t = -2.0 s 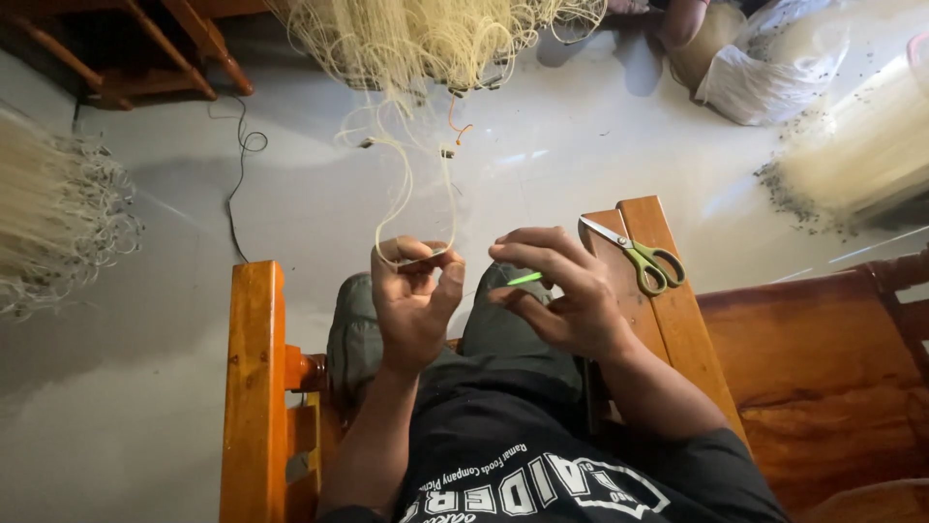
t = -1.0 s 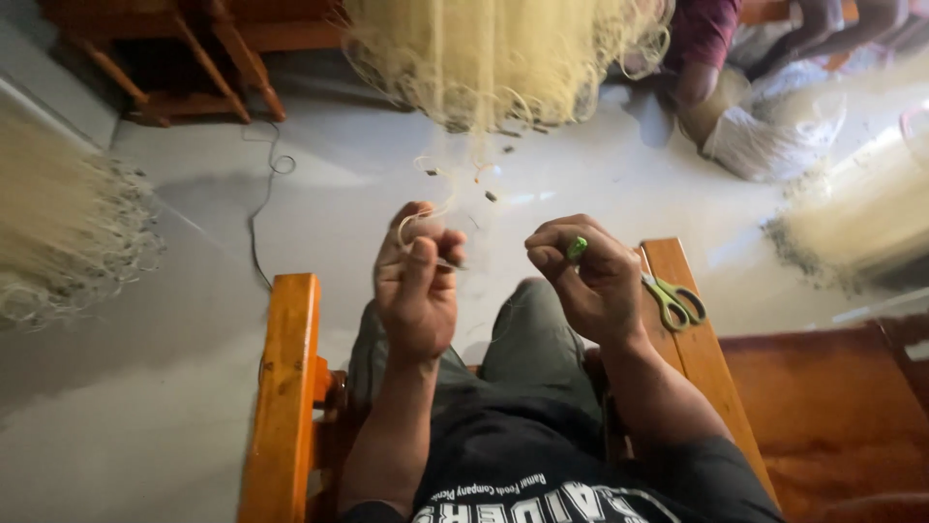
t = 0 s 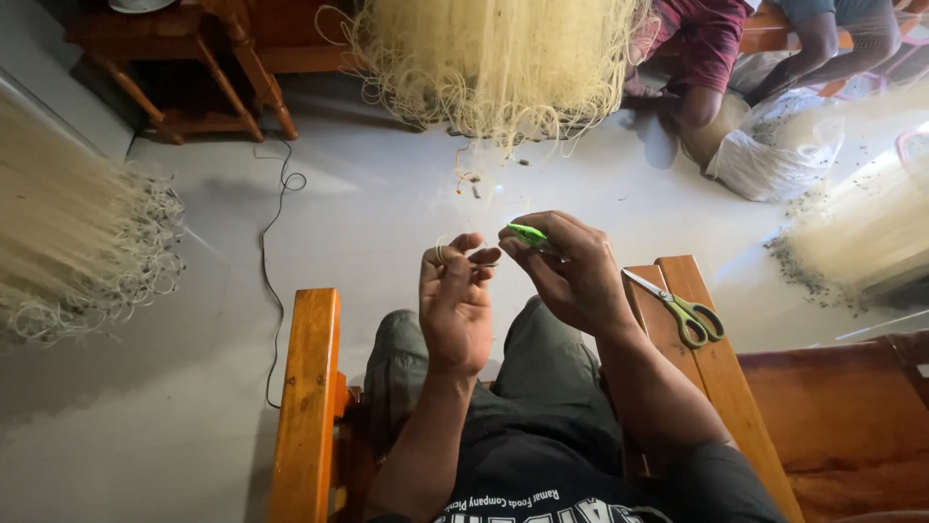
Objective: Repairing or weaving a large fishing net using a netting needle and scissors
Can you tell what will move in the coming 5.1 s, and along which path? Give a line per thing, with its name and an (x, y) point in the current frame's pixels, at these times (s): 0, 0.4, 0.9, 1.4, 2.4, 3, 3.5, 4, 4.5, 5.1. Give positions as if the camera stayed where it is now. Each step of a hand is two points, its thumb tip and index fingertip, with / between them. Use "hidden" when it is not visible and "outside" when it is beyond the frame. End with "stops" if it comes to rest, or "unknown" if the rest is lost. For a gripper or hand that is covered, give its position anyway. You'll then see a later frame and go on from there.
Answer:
green netting needle: (528, 232) (527, 243) (531, 250) (534, 253) (504, 260) (526, 306) (486, 355) (737, 351) (773, 306) (762, 277)
pale yellow fishing net with sinkers: (496, 70) (492, 83) (509, 97) (512, 101) (507, 84) (503, 83) (502, 89) (508, 90) (519, 78) (501, 80)
left hand: (457, 253)/(455, 261) (481, 267)/(458, 281) (486, 273)/(458, 289) (486, 280)/(458, 293) (478, 273)/(441, 281) (515, 258)/(475, 271) (488, 256)/(462, 269) (474, 260)/(447, 274) (442, 252)/(417, 266) (441, 249)/(415, 261)
right hand: (506, 239)/(503, 231) (497, 253)/(491, 254) (500, 262)/(497, 264) (503, 267)/(500, 269) (519, 255)/(510, 256) (522, 294)/(511, 300) (508, 363)/(503, 349) (782, 361)/(789, 375) (804, 321)/(823, 334) (806, 302)/(825, 288)

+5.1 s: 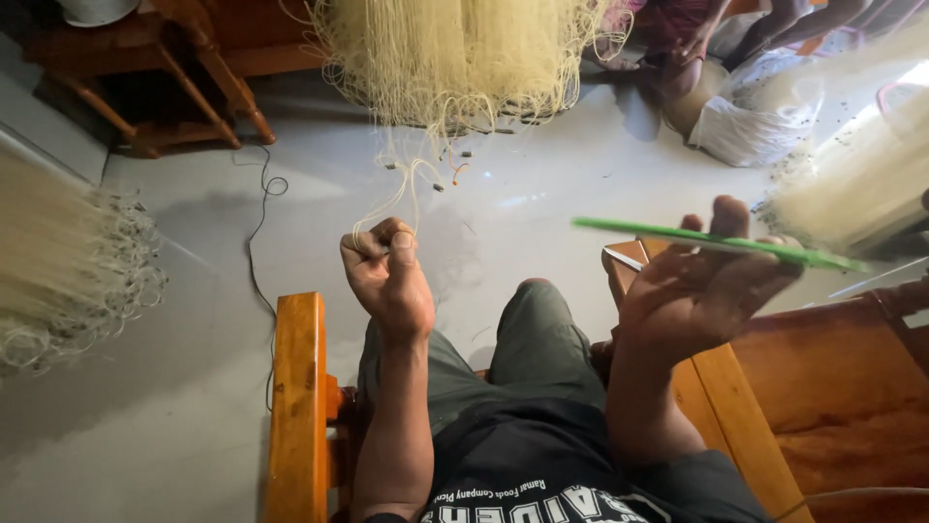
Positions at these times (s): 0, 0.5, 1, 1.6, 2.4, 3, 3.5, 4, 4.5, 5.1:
green netting needle: (718, 243) (699, 239) (636, 269) (526, 222) (516, 212) (463, 251) (462, 251) (472, 254) (476, 231) (487, 249)
pale yellow fishing net with sinkers: (443, 65) (451, 57) (461, 64) (453, 83) (450, 84) (441, 83) (433, 83) (442, 87) (450, 89) (450, 91)
left hand: (401, 244)/(377, 257) (398, 242)/(371, 259) (406, 236)/(376, 262) (440, 252)/(408, 274) stops
right hand: (761, 264)/(778, 248) (750, 253)/(750, 238) (669, 236)/(655, 220) (509, 238)/(496, 216) (531, 212)/(490, 201) (476, 240)/(472, 247) (476, 239)/(471, 249) (478, 241)/(476, 278) (493, 237)/(480, 207) (505, 249)/(507, 209)

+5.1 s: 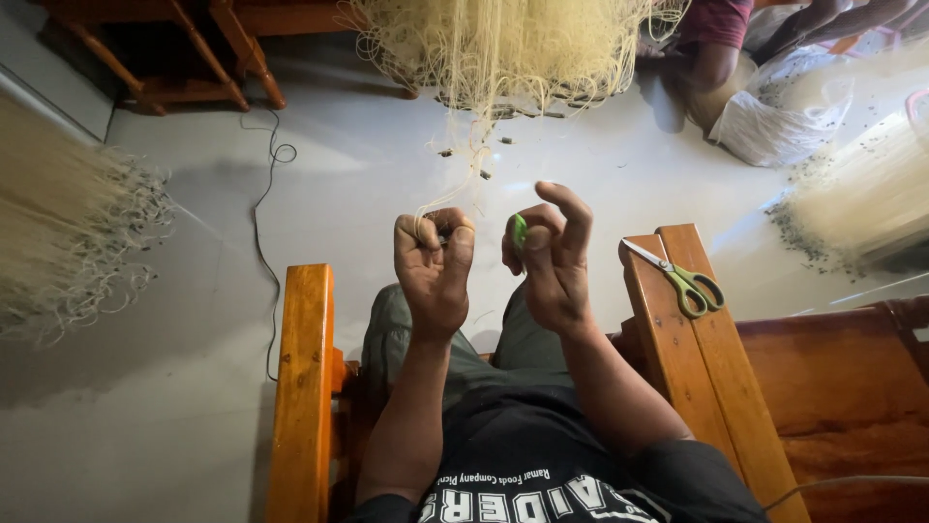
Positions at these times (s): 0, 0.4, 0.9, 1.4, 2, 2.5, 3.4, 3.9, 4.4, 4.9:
green netting needle: (518, 231) (532, 245) (609, 254) (488, 258) (521, 301) (472, 246) (683, 291) (514, 277) (525, 291) (466, 271)
pale yellow fishing net with sinkers: (496, 58) (494, 59) (482, 69) (485, 73) (494, 46) (495, 36) (481, 34) (483, 45) (490, 40) (501, 35)
left hand: (468, 229)/(437, 251) (470, 230)/(439, 251) (450, 215)/(421, 234) (470, 225)/(435, 239) (420, 229)/(388, 243) (417, 219)/(401, 242) (445, 208)/(431, 230) (434, 212)/(406, 233) (457, 209)/(411, 238) (414, 219)/(394, 246)
right hand: (538, 232)/(544, 190) (532, 252)/(511, 235) (577, 279)/(584, 249) (473, 266)/(476, 283) (492, 302)/(497, 318) (497, 241)/(493, 226) (514, 252)/(501, 234) (497, 288)/(485, 279) (488, 298)/(475, 297) (492, 266)/(479, 249)

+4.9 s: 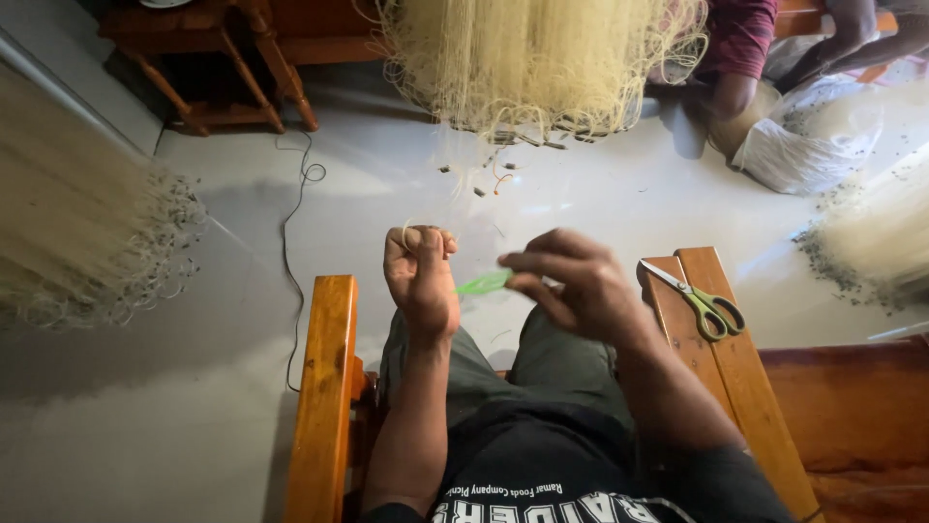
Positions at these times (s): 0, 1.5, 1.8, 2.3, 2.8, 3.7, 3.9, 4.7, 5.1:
green netting needle: (488, 282) (524, 296) (522, 336) (491, 235) (484, 246) (524, 236) (520, 234) (494, 283) (739, 366)
pale yellow fishing net with sinkers: (525, 67) (511, 76) (509, 77) (515, 77) (517, 79) (515, 74) (513, 78) (505, 81) (513, 84)
left hand: (439, 234)/(420, 258) (448, 226)/(425, 248) (459, 230)/(418, 253) (420, 255)/(399, 257) (431, 261)/(414, 251) (443, 265)/(446, 262) (448, 270)/(452, 269) (483, 268)/(489, 265) (453, 251)/(456, 248)
right hand: (512, 278)/(500, 262) (507, 311)/(498, 297) (485, 330)/(473, 328) (506, 233)/(493, 208) (478, 245)/(489, 233) (524, 231)/(537, 224) (517, 230)/(531, 225) (476, 306)/(484, 303) (805, 377)/(767, 360)

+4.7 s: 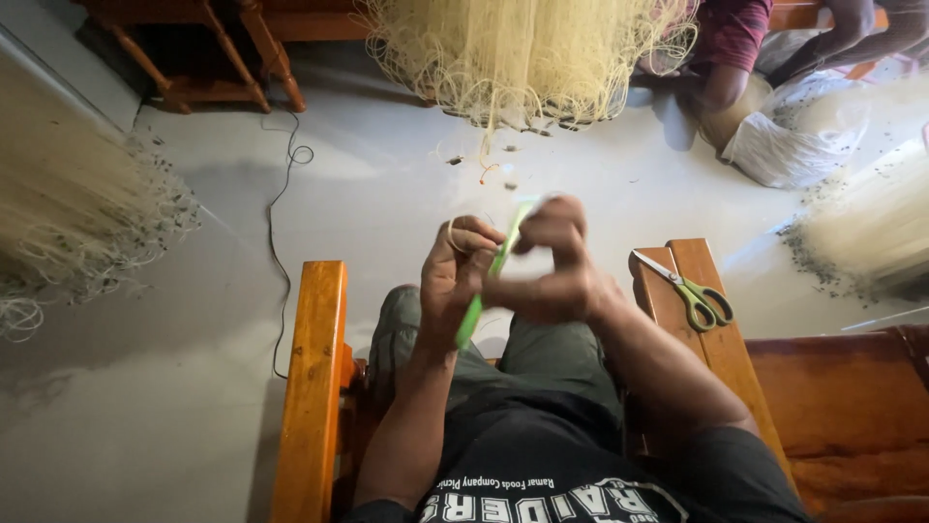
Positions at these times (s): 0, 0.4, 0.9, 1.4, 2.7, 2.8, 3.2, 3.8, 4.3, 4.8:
green netting needle: (493, 272) (741, 359) (683, 364) (525, 350) (461, 230) (487, 248) (506, 214) (485, 201) (453, 195) (478, 356)
pale yellow fishing net with sinkers: (511, 61) (518, 65) (523, 68) (518, 70) (512, 71) (515, 73) (518, 78) (522, 81) (518, 85) (508, 83)
left hand: (483, 255)/(489, 253) (451, 237)/(455, 234) (445, 241)/(448, 236) (469, 248)/(440, 250) (453, 245)/(450, 249) (461, 249)/(455, 256) (450, 249)/(447, 253) (455, 253)/(448, 255) (453, 253)/(448, 260) (464, 261)/(447, 261)
right hand: (475, 295)/(484, 291) (805, 371)/(769, 354) (712, 363)/(664, 339) (520, 365)/(503, 330) (476, 241)/(456, 216) (496, 250)/(482, 230) (514, 254)/(520, 218) (476, 222)/(467, 231) (436, 211)/(426, 219) (479, 344)/(473, 332)

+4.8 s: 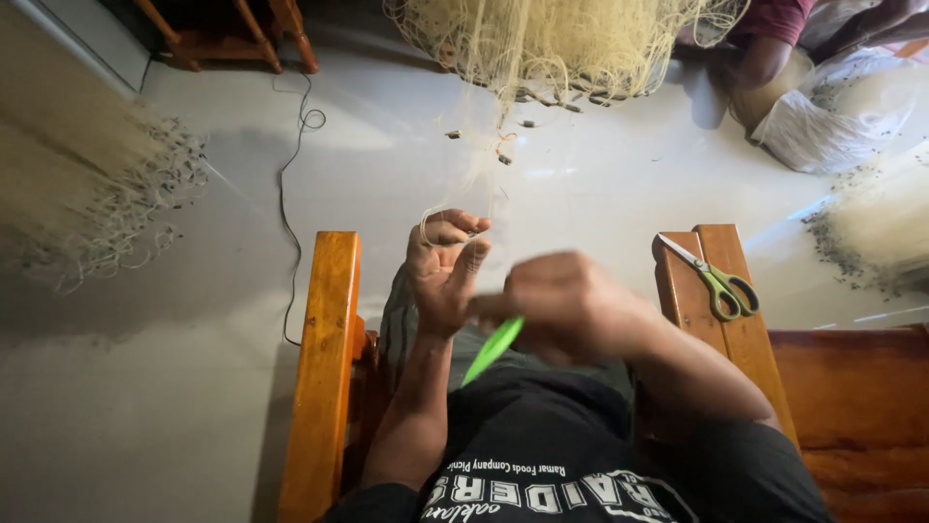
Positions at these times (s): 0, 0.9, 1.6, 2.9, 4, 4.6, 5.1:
green netting needle: (496, 346) (530, 221) (508, 223) (572, 274) (540, 312) (534, 209) (526, 217)
pale yellow fishing net with sinkers: (540, 49) (552, 38) (569, 34) (558, 54) (556, 48) (557, 33) (558, 23)
left hand: (483, 243)/(464, 242) (461, 227)/(462, 244) (479, 225)/(475, 234) (465, 239)/(469, 246) (489, 244)/(474, 245) (475, 222)/(485, 239) (483, 218)/(487, 231)
right hand: (498, 334)/(491, 321) (540, 210)/(545, 209) (524, 238)/(534, 208) (561, 289)/(554, 263) (560, 323)/(526, 285) (539, 202)/(543, 203) (523, 232)/(530, 205)

